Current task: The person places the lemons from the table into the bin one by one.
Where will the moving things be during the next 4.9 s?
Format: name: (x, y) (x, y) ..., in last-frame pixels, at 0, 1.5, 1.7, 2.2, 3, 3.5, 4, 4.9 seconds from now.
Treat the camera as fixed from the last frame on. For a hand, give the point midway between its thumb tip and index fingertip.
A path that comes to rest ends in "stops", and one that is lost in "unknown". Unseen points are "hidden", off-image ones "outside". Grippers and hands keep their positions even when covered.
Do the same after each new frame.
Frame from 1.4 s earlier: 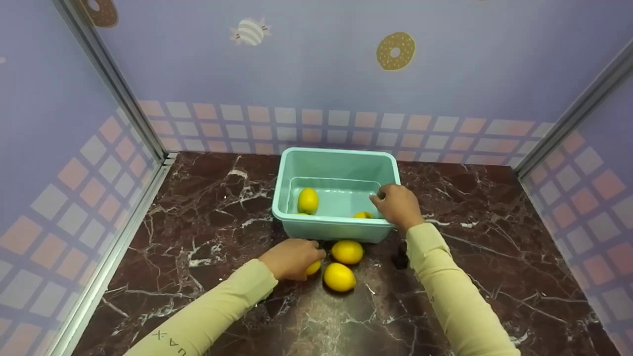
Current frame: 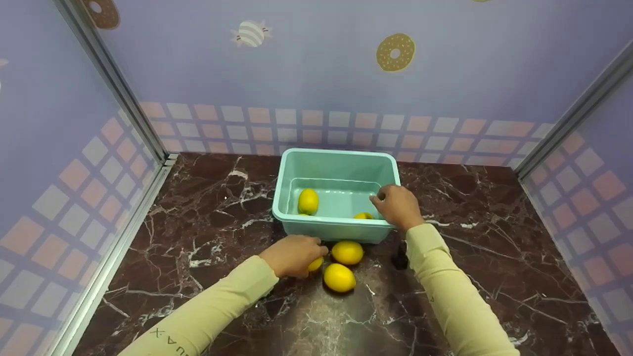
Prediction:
yellow lemon: (312, 263) (313, 258) (314, 257) (315, 255) (316, 252) (318, 251) stops
left hand: (310, 260) (313, 255) (314, 254) (315, 252) (315, 250) (316, 246) stops

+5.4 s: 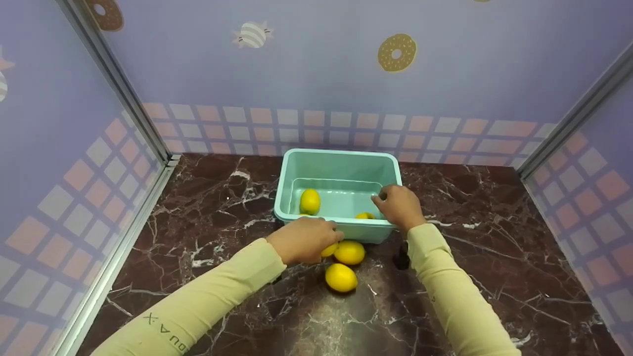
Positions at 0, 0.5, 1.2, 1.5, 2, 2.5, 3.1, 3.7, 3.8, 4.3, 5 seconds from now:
yellow lemon: (325, 248) (325, 246) (326, 242) (327, 239) (328, 235) (329, 230) (330, 226) (330, 220) (330, 220) (332, 216) (336, 212)
left hand: (324, 244) (324, 243) (323, 239) (324, 236) (326, 232) (325, 228) (328, 224) (327, 219) (326, 218) (327, 214) (333, 210)

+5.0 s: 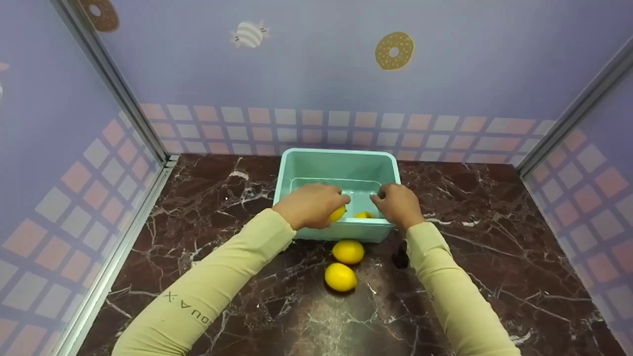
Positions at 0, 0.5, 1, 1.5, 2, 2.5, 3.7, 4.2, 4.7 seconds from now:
yellow lemon: (334, 212) (338, 208) (340, 206) (342, 203) (344, 201) (345, 199) (351, 208) stops
left hand: (331, 210) (336, 206) (338, 204) (339, 201) (342, 199) (342, 198) (341, 188) (341, 191) (341, 199)

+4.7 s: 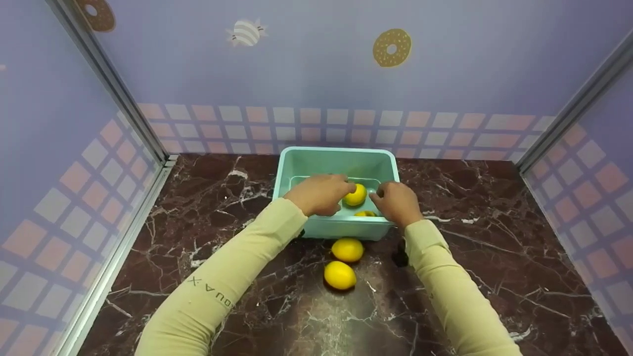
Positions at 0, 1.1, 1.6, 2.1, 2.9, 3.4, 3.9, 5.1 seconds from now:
left hand: (340, 197) (343, 218) (340, 227) (341, 234) (343, 245) (343, 247) (341, 254) (343, 263)

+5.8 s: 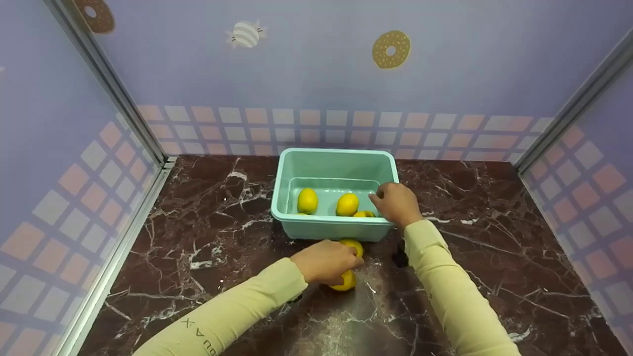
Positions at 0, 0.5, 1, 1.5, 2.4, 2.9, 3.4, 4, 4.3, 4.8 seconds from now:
left hand: (344, 268) (344, 269) (343, 270) (344, 271) (344, 280) (342, 285) (339, 288) (340, 286) stops

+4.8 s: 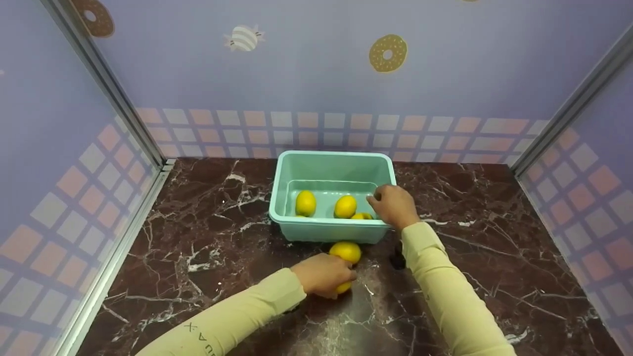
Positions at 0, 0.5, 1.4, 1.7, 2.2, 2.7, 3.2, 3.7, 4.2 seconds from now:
yellow lemon: (339, 284) (339, 281) (339, 276) (340, 274) (340, 271) (342, 268) (342, 263) (344, 260) (344, 256)
left hand: (338, 283) (338, 279) (337, 275) (338, 273) (338, 268) (339, 265) (338, 262) (342, 257) (339, 253)

